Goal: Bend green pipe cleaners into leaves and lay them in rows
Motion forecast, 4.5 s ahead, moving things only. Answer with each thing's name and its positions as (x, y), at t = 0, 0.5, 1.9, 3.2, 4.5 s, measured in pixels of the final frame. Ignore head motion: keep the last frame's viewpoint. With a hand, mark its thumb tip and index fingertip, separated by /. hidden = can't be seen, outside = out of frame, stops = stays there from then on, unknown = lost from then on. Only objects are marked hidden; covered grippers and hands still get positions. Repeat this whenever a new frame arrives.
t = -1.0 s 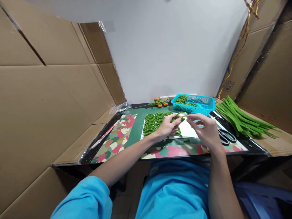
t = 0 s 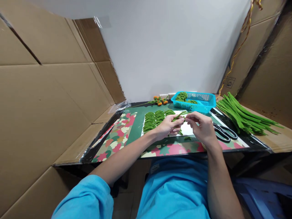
left hand: (188, 119)/(182, 123) (190, 123)/(186, 125) (184, 115)/(181, 115) (184, 117)/(182, 120) (188, 119)/(183, 121)
right hand: (187, 118)/(186, 120) (189, 116)/(185, 116) (180, 118)/(178, 112) (185, 120)/(181, 119) (189, 119)/(186, 121)

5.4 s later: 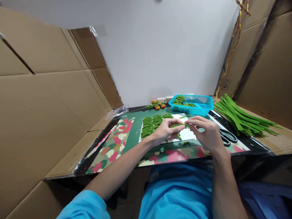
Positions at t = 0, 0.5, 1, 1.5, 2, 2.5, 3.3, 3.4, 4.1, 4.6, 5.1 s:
green pipe cleaner leaf: (180, 125) (177, 124) (175, 125) (177, 123) (177, 125) (179, 120) (182, 120) (181, 121) (180, 120) (183, 122) (186, 119)
left hand: (186, 127)/(185, 128) (186, 125)/(184, 127) (184, 126)/(181, 128) (182, 125)/(183, 129) (184, 128)/(184, 130) (182, 123)/(184, 123) (186, 119)/(183, 125) (188, 122)/(184, 126) (183, 115)/(182, 125) (186, 126)/(185, 126) (186, 123)/(184, 127)
right hand: (189, 124)/(183, 125) (187, 125)/(182, 124) (182, 128)/(181, 127) (182, 125)/(181, 130) (181, 124)/(185, 133) (183, 115)/(186, 124) (185, 118)/(186, 125) (185, 119)/(187, 127) (185, 118)/(186, 125) (187, 118)/(189, 129) (191, 114)/(191, 122)

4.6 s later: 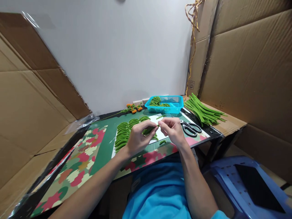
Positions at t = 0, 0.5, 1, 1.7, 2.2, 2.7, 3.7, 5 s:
green pipe cleaner leaf: (155, 127) (158, 123) (156, 123) (158, 121) (154, 127) stops
left hand: (159, 129)/(158, 130) (159, 126)/(158, 130) (160, 129)/(158, 135) (158, 127)/(157, 137) (157, 130)/(155, 139) (158, 130)/(155, 139) (158, 130)/(156, 139) (157, 129)/(154, 135)
right hand: (158, 122)/(162, 132) (162, 118)/(163, 125) (155, 119)/(158, 129) (153, 122)/(155, 122) (153, 123)/(153, 123) (155, 121)/(153, 119) (156, 123)/(156, 120) (155, 126)/(153, 123)

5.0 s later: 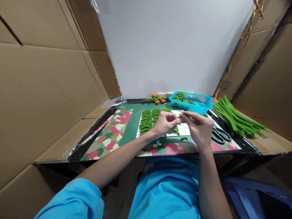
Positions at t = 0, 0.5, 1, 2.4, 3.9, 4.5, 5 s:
green pipe cleaner leaf: (181, 116) (200, 111) (187, 113) (184, 116) (174, 106) (175, 111) (175, 110)
left hand: (186, 119)/(179, 125) (185, 141)/(183, 137) (184, 123)/(185, 124) (181, 118)/(178, 119) (149, 99)/(152, 98) (142, 102)/(145, 102) (142, 102)/(146, 103)
right hand: (183, 116)/(182, 112) (202, 112)/(201, 109) (188, 113)/(187, 112) (181, 118)/(181, 119) (179, 107)/(175, 107) (179, 110)/(176, 109) (180, 108)/(177, 106)

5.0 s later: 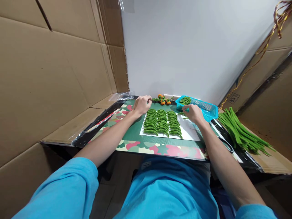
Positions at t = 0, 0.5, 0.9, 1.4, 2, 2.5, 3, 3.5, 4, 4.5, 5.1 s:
short straight green pipe cleaner: hidden (185, 118) (186, 115) (195, 98) (193, 103) (193, 102) (192, 100) (187, 105) (174, 108) (169, 110) (171, 106)
left hand: (150, 100)/(153, 102) (150, 100)/(153, 102) (148, 100)/(152, 102) (149, 100)/(152, 102) (150, 100)/(153, 102) (150, 100)/(152, 101) (149, 100)/(152, 101) (150, 101)/(153, 102) (160, 106)/(165, 103) (166, 112)/(168, 111) (166, 107)/(165, 109)
right hand: (185, 111)/(182, 109) (192, 117)/(187, 116) (189, 116)/(184, 114) (197, 102)/(193, 100) (195, 102)/(189, 101) (189, 100)/(193, 98) (190, 100)/(187, 102) (193, 96)/(184, 106) (178, 108)/(175, 111) (175, 108)/(172, 108) (177, 107)/(172, 105)

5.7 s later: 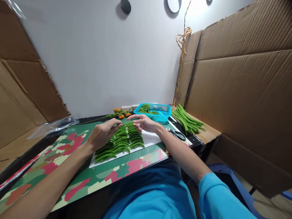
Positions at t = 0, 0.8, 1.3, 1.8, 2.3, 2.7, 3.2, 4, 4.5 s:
left hand: (121, 126)/(122, 126) (120, 124)/(118, 126) (119, 124)/(117, 127) (120, 125)/(119, 127) (119, 126)/(120, 126) (117, 126)/(118, 127) (116, 126)/(118, 128) (118, 129)/(121, 130) (115, 130)/(119, 132)
right hand: (132, 123)/(127, 120) (133, 122)/(130, 118) (131, 123)/(129, 119) (132, 123)/(130, 121) (131, 124)/(131, 123) (131, 123)/(130, 122) (130, 123)/(131, 124) stops

